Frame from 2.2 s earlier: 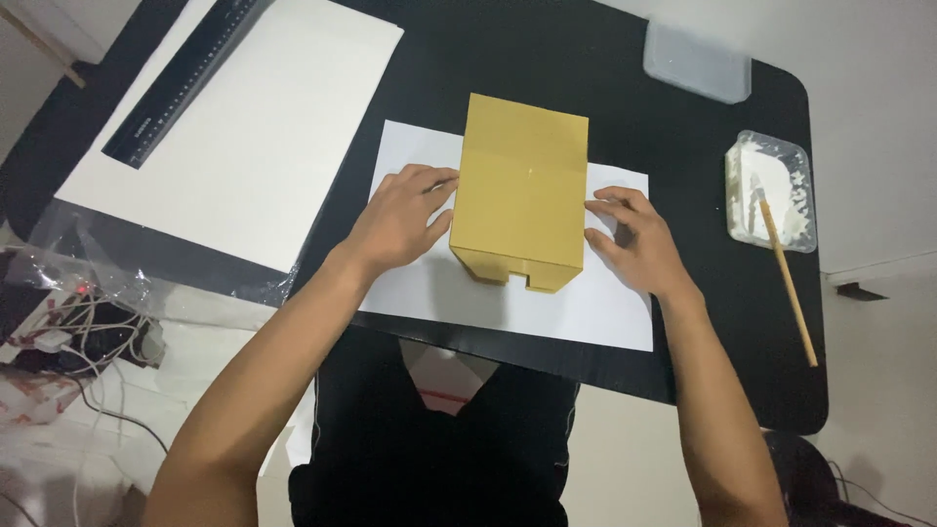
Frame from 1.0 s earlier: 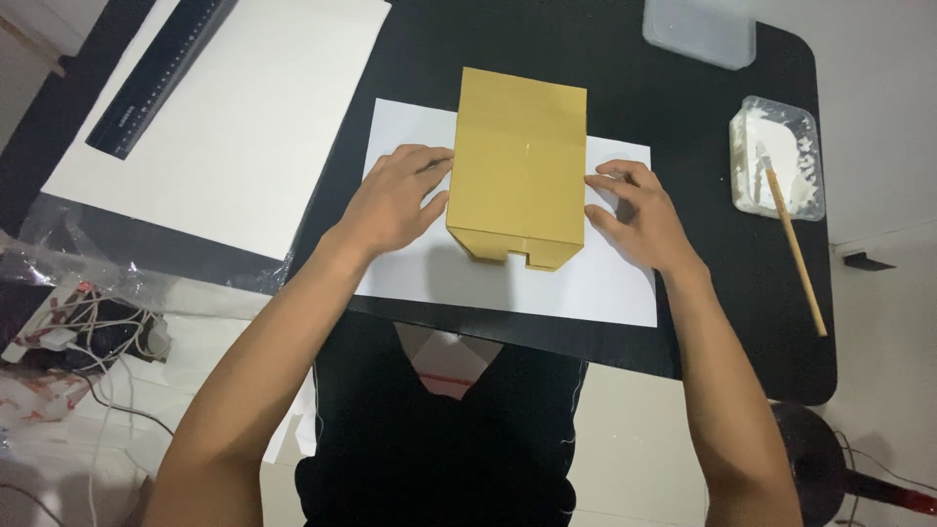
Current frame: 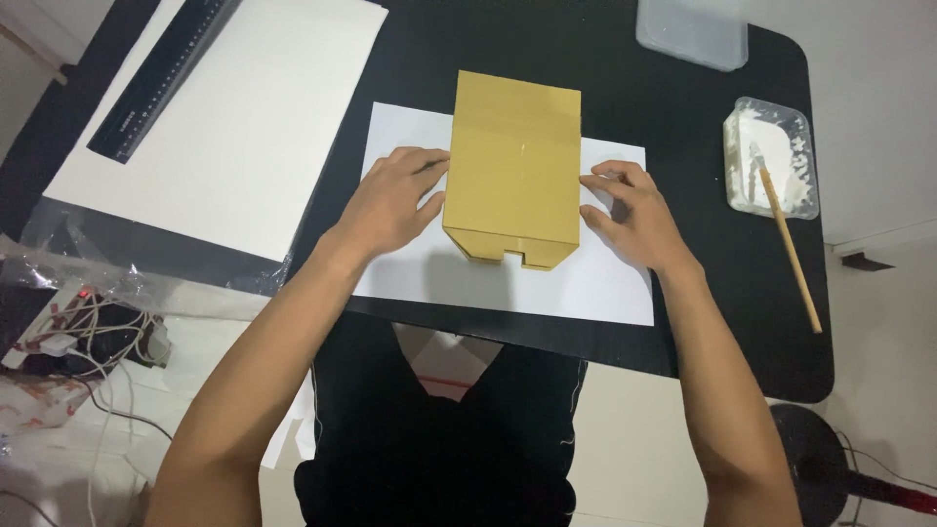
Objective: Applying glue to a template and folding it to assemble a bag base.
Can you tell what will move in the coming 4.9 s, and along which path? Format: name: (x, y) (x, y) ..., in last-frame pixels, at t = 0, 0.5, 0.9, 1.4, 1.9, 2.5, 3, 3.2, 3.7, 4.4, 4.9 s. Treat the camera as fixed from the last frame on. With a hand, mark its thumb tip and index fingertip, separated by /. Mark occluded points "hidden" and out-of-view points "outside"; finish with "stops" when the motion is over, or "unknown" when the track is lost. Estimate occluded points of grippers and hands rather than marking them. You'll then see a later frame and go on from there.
left hand: (442, 195)/(446, 169) (443, 196)/(446, 169) (442, 197)/(445, 172) (442, 197)/(447, 170) (443, 197)/(446, 169) (444, 198)/(447, 170) (428, 182)/(421, 146) (425, 181)/(399, 134) (416, 182)/(391, 122) (548, 172)/(500, 168) (562, 210)/(525, 185)

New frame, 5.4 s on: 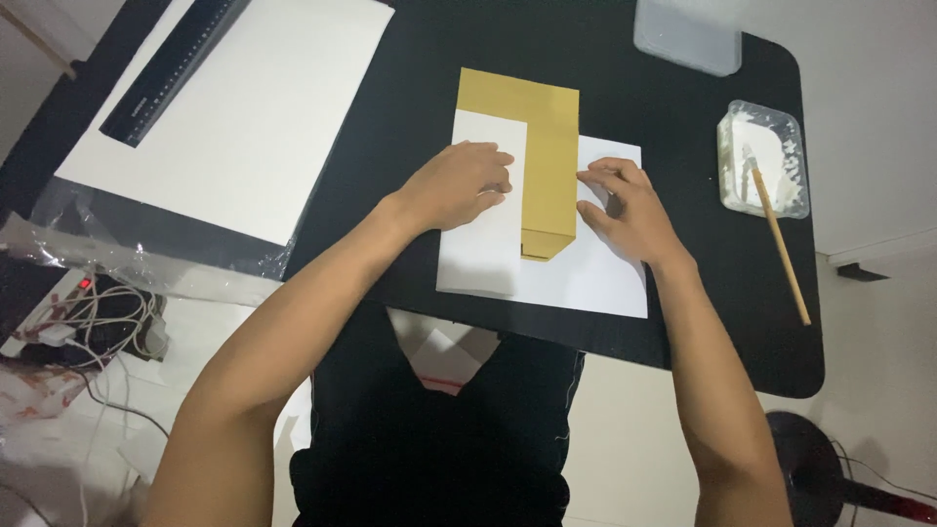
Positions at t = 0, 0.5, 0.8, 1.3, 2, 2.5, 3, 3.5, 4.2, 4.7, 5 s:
left hand: (504, 195)/(506, 190) (504, 195)/(504, 191) (506, 196)/(506, 192) (507, 194)/(507, 190) (506, 196)/(505, 190) (504, 196)/(504, 192) (504, 196)/(515, 174) (505, 196)/(515, 176) (504, 197)/(508, 157) (505, 199)/(512, 166) (503, 197)/(512, 165)
right hand: (578, 204)/(577, 175) (604, 190)/(643, 150) (627, 194)/(666, 138) (632, 194)/(667, 156) (591, 167)/(594, 175) (521, 190)/(519, 192) (506, 184)/(513, 187) (543, 174)/(556, 129) (528, 177)/(542, 140) (527, 178)/(526, 148) (530, 184)/(517, 148)

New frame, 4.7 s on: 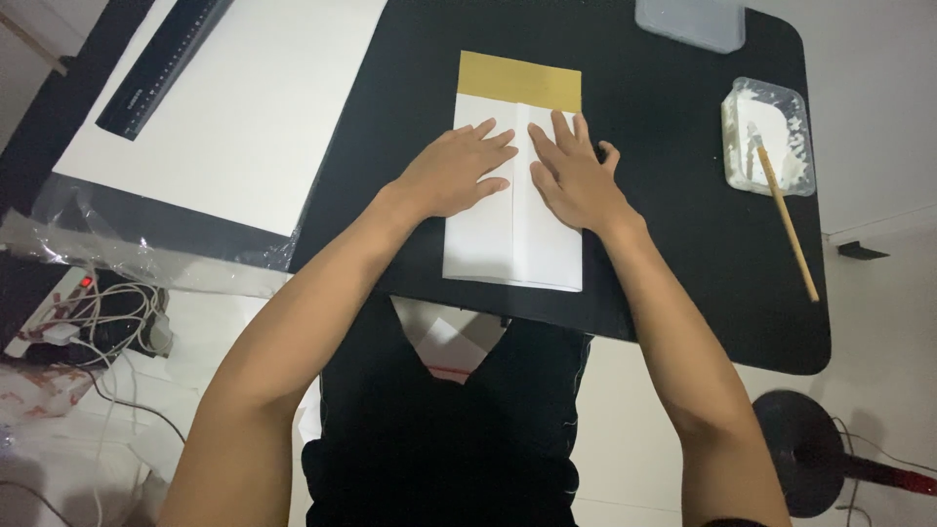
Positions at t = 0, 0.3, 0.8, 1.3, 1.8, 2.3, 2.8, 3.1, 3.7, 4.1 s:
yellow cardboard template: (517, 148) (517, 148) (517, 148) (517, 148) (517, 148) (517, 148) (517, 148) (516, 151) (483, 169) (479, 164)
white paper sheet: (515, 192) (514, 192) (515, 191) (514, 192) (513, 191) (515, 193) (516, 191) (514, 191) (499, 214) (521, 198)
left hand: (511, 182)/(517, 148) (510, 181)/(517, 148) (509, 180)/(512, 153) (434, 289)/(455, 247) (479, 213)/(476, 216) (498, 181)/(515, 172) (496, 183)/(514, 175) (496, 179)/(512, 174) (475, 201)/(491, 190) (472, 185)/(494, 155)
right hand: (533, 161)/(531, 130) (536, 167)/(521, 131) (532, 169)/(521, 128) (532, 165)/(519, 133) (531, 166)/(520, 131) (540, 164)/(540, 120) (528, 271)/(562, 232) (528, 339)/(570, 291) (540, 333)/(559, 294) (595, 296)/(628, 247)

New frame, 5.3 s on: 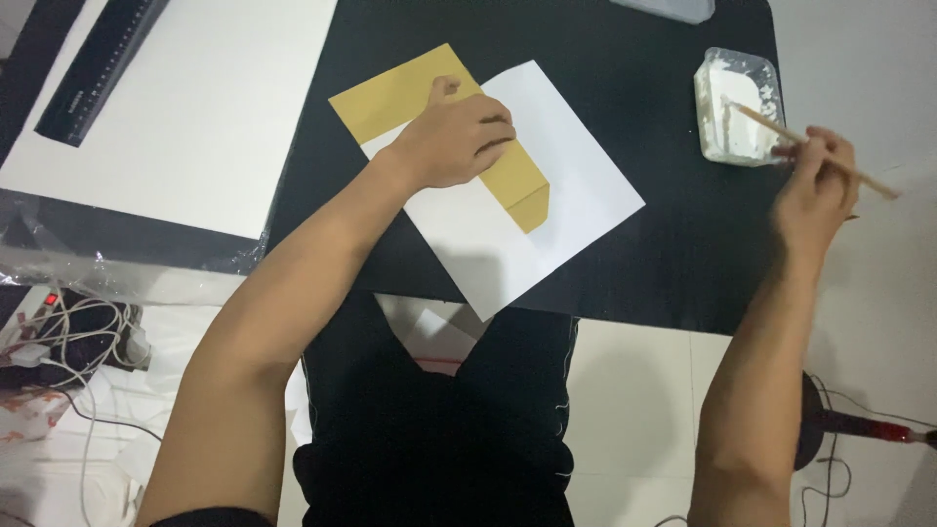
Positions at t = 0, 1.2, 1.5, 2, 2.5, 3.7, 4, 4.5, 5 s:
wooden glue brush: (813, 149) (837, 115) (830, 125) (831, 98) (697, 107) (614, 121) (616, 128) (626, 141) (632, 158)
right hand: (821, 142)/(808, 135) (854, 116)/(844, 113) (836, 119)/(830, 117) (877, 109)/(859, 113) (709, 98)/(709, 109) (617, 117)/(617, 118) (620, 123)/(619, 123) (626, 137)/(625, 134) (632, 152)/(630, 151)

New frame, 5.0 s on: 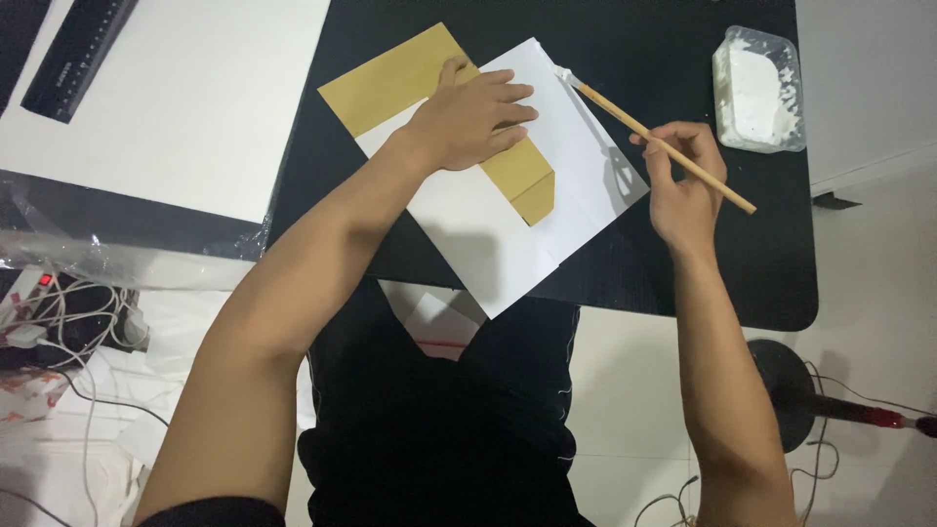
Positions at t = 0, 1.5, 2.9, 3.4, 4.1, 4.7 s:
wooden glue brush: (657, 142) (683, 181) (704, 212) (710, 225) (715, 241) (731, 256)
right hand: (654, 136)/(652, 134) (682, 179)/(679, 173) (698, 209)/(692, 207) (700, 227)/(696, 222) (710, 245)/(711, 227) (723, 263)/(716, 249)

